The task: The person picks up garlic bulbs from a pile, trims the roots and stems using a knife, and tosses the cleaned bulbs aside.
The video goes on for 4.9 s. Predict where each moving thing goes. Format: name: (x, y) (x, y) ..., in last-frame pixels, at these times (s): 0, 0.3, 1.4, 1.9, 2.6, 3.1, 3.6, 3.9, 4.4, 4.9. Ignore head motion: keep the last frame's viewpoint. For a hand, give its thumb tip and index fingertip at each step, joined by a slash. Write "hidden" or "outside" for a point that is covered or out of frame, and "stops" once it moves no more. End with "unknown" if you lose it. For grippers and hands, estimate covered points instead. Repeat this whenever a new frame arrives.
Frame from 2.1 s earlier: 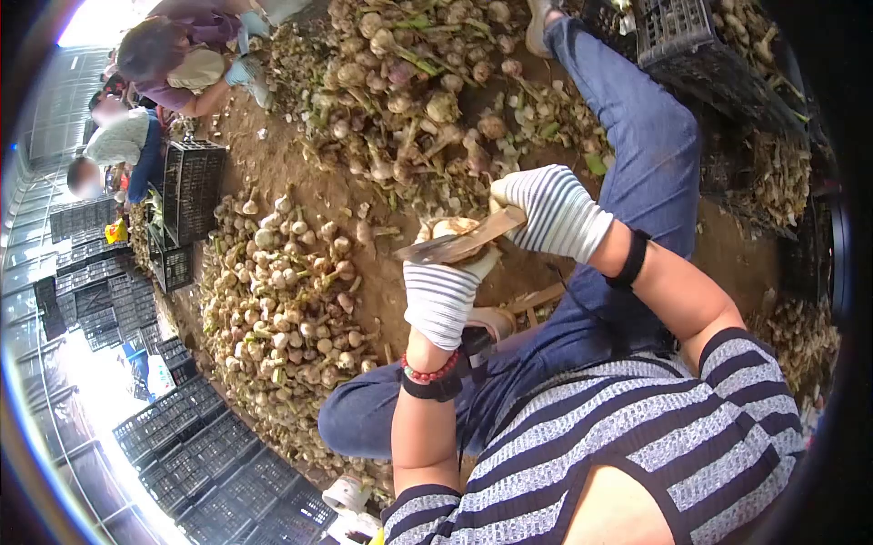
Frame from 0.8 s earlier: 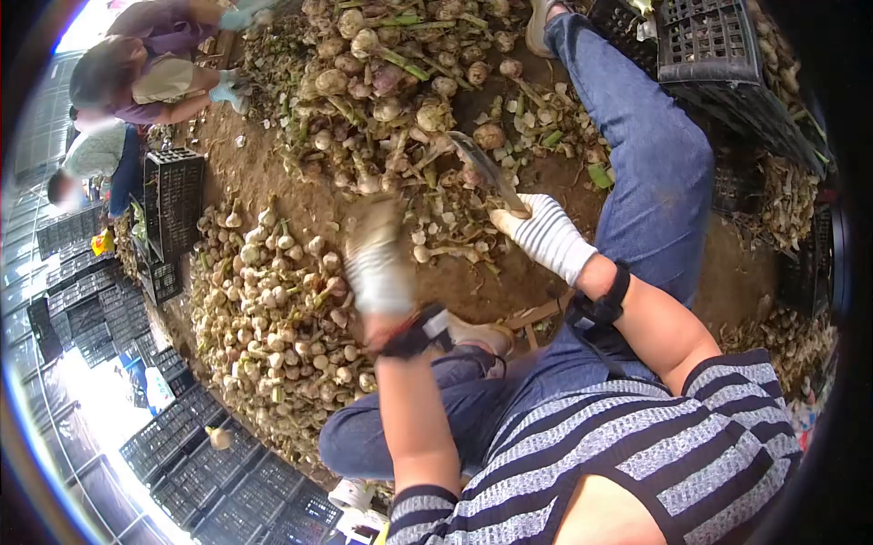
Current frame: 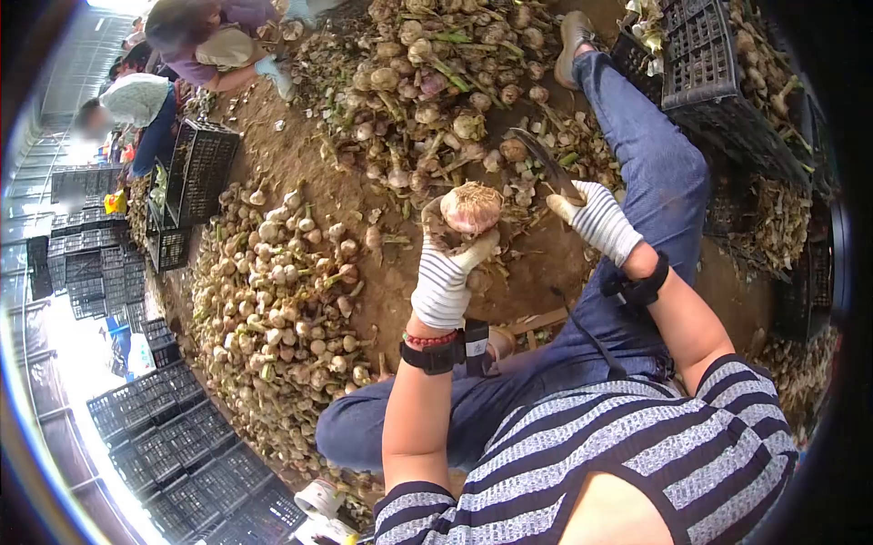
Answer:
curved knife with wooden handle: (548, 166) (549, 185) (544, 157) (504, 212) (561, 149) (553, 152) (468, 262) (481, 261) (556, 184) (514, 200)
pinkish garlic bulb: (471, 208) (467, 234) (476, 264) (429, 233) hidden hidden hidden hidden hidden hidden
yellowish garlic bulb: (469, 125) (469, 125) (469, 125) (469, 125) (468, 124) (450, 164) (467, 243) (484, 244) (486, 235) (448, 228)
left hand: (498, 237)/(460, 194) (512, 249)/(459, 204) (530, 280)/(500, 243) (446, 213)/(432, 215) (479, 166)/(458, 148) (479, 183)/(459, 156) (511, 261)/(500, 243) (521, 271)/(509, 253) (496, 237)/(476, 213) (459, 218)/(450, 214)
right hand: (549, 199)/(560, 209) (557, 209)/(569, 209) (558, 177)/(564, 176) (507, 218)/(510, 217) (547, 180)/(550, 192) (541, 189)/(546, 198) (520, 254)/(526, 240) (531, 244)/(535, 231) (560, 197)/(569, 197) (517, 211)/(525, 218)

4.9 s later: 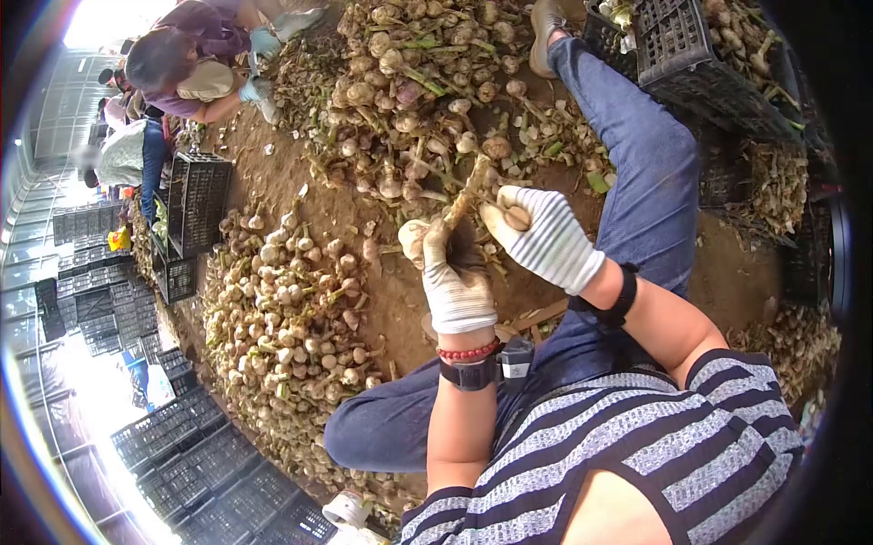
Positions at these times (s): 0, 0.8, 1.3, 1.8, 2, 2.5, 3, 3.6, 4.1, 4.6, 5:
curved knife with wooden handle: (488, 202) (460, 283) (562, 99) (545, 118) (545, 109) (469, 232) (471, 257) (526, 156) (501, 204) (485, 154) (527, 191)
yellowish garlic bulb: (420, 240) (447, 267) (223, 397) hidden hidden hidden hidden hidden hidden hidden hidden
small garlic bulb: (488, 176) (488, 176) (488, 176) (486, 182) (467, 166) (443, 252) (464, 246) (426, 234) (424, 226) (425, 207) (432, 246)
left hand: (435, 226)/(427, 224) (488, 287)/(472, 259) (219, 381)/(212, 337) (499, 177)/(468, 184) (482, 169)/(459, 155) (477, 252)/(452, 231) (498, 260)/(481, 239) (452, 222)/(414, 209) (401, 211)/(410, 204) (446, 224)/(431, 201) (468, 250)/(433, 229)
right hand: (493, 213)/(502, 218) (509, 252)/(510, 237) (564, 133)/(567, 138) (546, 144)/(559, 154) (544, 144)/(557, 156) (502, 231)/(512, 223) (514, 234)/(516, 222) (535, 185)/(541, 187) (510, 212)/(515, 213) (467, 226)/(469, 217) (529, 212)/(545, 211)

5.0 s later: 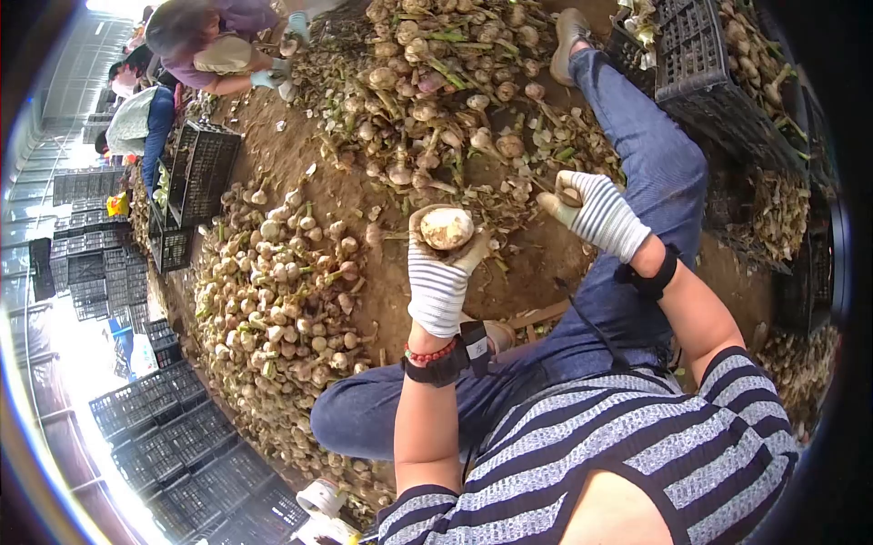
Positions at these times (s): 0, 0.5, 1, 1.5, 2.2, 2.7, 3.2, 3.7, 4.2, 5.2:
curved knife with wooden handle: (544, 184) (479, 252) (550, 115) (580, 99) (527, 156) (473, 237) (532, 165) (528, 155) (513, 179) (486, 206)
small garlic bulb: (446, 228) (479, 231) (212, 353) hidden hidden hidden hidden hidden hidden hidden
large brownish garlic bulb: (509, 144) (509, 144) (509, 144) (511, 139) (429, 201) (466, 223) (487, 254) (415, 194) (225, 261) hidden
white garlic bulb: (480, 138) (480, 138) (480, 138) (480, 138) (480, 138) (480, 138) (480, 138) (480, 138) (480, 138) (455, 218)
left hand: (483, 234)/(450, 211) (512, 249)/(500, 237) (215, 348)/(220, 311) (516, 144)/(515, 130) (459, 218)/(438, 188) (507, 241)/(495, 219) (514, 244)/(515, 211) (448, 187)/(436, 182) (236, 248)/(245, 217) (491, 219)/(474, 202)
right hand: (544, 204)/(560, 205) (529, 234)/(528, 218) (555, 145)/(560, 146) (567, 132)/(575, 148) (526, 180)/(536, 186) (522, 221)/(524, 203) (545, 177)/(553, 180) (534, 188)/(538, 189) (523, 202)/(528, 201) (514, 212)/(519, 202)

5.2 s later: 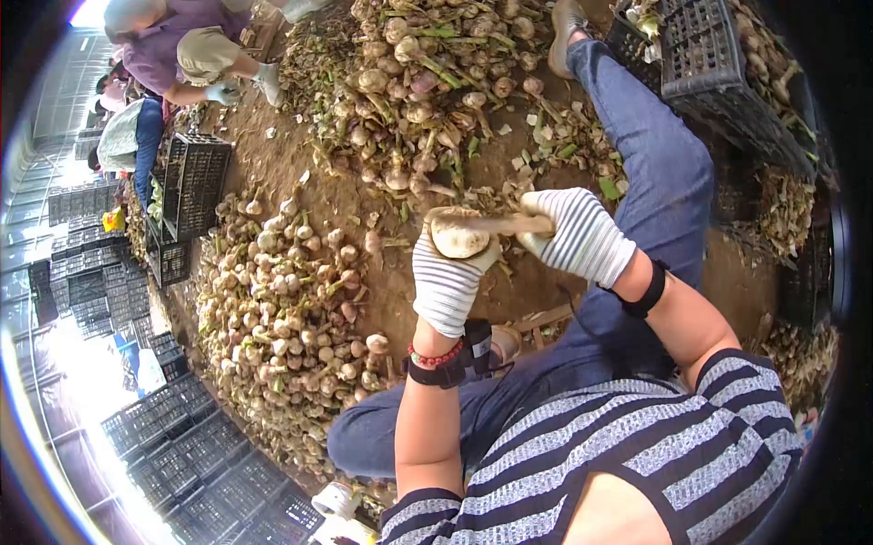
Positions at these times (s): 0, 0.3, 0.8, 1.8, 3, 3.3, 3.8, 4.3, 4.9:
curved knife with wooden handle: (491, 225) (488, 261) (555, 165) (511, 180) (479, 268) (508, 258) (551, 148) (515, 195) (511, 166)
white garlic bulb: (458, 236) (475, 251) (472, 274) (209, 345) hidden hidden hidden hidden hidden
garlic bulb: (419, 183) (419, 183) (419, 183) (419, 183) (479, 248) (497, 253) (442, 221) (183, 374) hidden
garlic bulb: (424, 162) (424, 162) (424, 162) (424, 162) (424, 162) (424, 162) (424, 162) (424, 162) (401, 158)
left hand: (497, 238)/(478, 221) (511, 271)/(499, 251) (530, 277)/(503, 238) (225, 305)/(227, 277) (511, 261)/(499, 240) (530, 272)/(515, 257) (473, 210)/(426, 200) (217, 319)/(227, 287) (428, 181)/(423, 166)
right hand: (521, 231)/(526, 219) (533, 255)/(536, 241) (563, 186)/(566, 183) (523, 211)/(528, 213) (530, 263)/(539, 244) (549, 246)/(550, 226) (557, 187)/(557, 186) (517, 213)/(524, 212) (516, 197)/(522, 201)

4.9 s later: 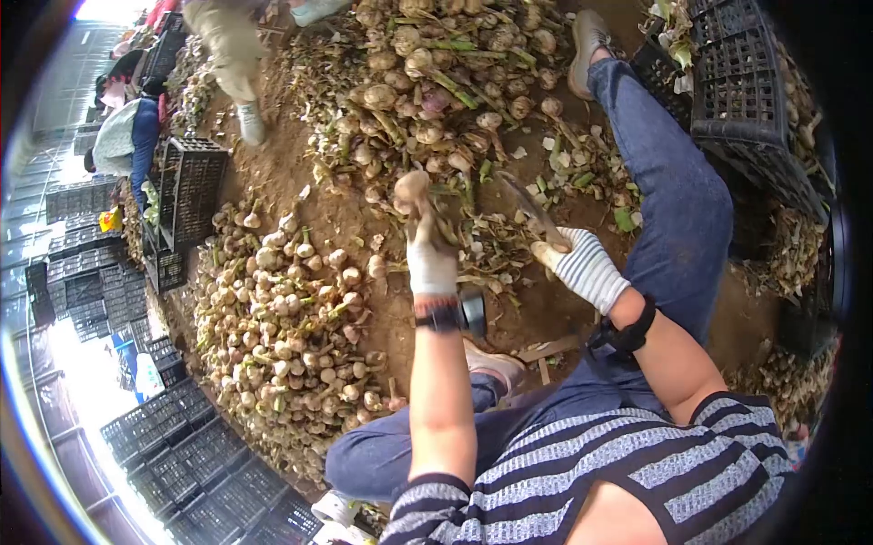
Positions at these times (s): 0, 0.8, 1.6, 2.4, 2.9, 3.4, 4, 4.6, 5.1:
curved knife with wooden handle: (532, 210) (511, 338) (557, 218) (542, 208) (535, 284) (498, 354) (541, 205) (553, 196) (500, 356)
garlic bulb: (412, 191) (498, 311) (466, 338) (422, 303) (460, 312) (495, 325) hidden hidden hidden
garlic bulb: (407, 203) (407, 203) (407, 203) (407, 203) (407, 203) (407, 203) (407, 203) (411, 244) (488, 306)
left hand: (441, 219)/(436, 200) (540, 332)/(526, 310) (515, 341)/(492, 321) (460, 302)/(433, 290) (502, 333)/(471, 300) (536, 345)/(529, 327) (380, 217)/(396, 214) (440, 258)/(429, 234) (524, 324)/(510, 295)
right hand: (537, 247)/(541, 248) (562, 330)/(568, 309) (566, 234)/(571, 214) (532, 273)/(533, 270) (543, 325)/(548, 314) (550, 334)/(555, 319) (561, 234)/(568, 236) (559, 232)/(571, 235) (556, 347)/(559, 325)

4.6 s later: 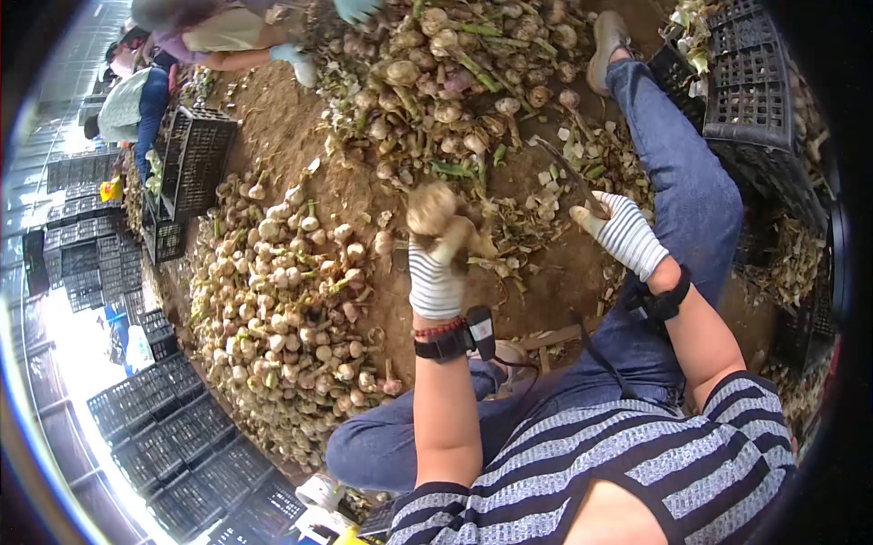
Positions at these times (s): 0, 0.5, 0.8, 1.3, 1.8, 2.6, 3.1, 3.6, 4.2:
curved knife with wooden handle: (572, 177) (522, 322) (533, 312) (586, 202) (528, 241) (526, 229) (529, 288) (591, 217) (554, 248)
garlic bulb: (431, 210) (507, 280) (516, 282) (500, 266) (441, 268) hidden hidden hidden hidden
pinkish garlic bulb: (383, 243) (383, 243) (383, 243) (383, 243) (388, 234) (397, 217) (519, 263) (548, 319) (479, 281)
left hand: (461, 225)/(450, 201) (541, 296)/(528, 267) (543, 309)/(536, 276) (535, 284)/(489, 240) (441, 264)/(436, 240) (417, 222)/(400, 212) (550, 285)/(531, 249) (552, 295)/(547, 284) (479, 254)/(466, 256)
right hand: (576, 212)/(586, 216) (577, 317)/(580, 294) (585, 301)/(589, 283) (595, 217)/(595, 213) (537, 255)/(538, 249) (526, 243)/(536, 246) (576, 289)/(587, 273) (603, 230)/(605, 225) (557, 253)/(562, 257)

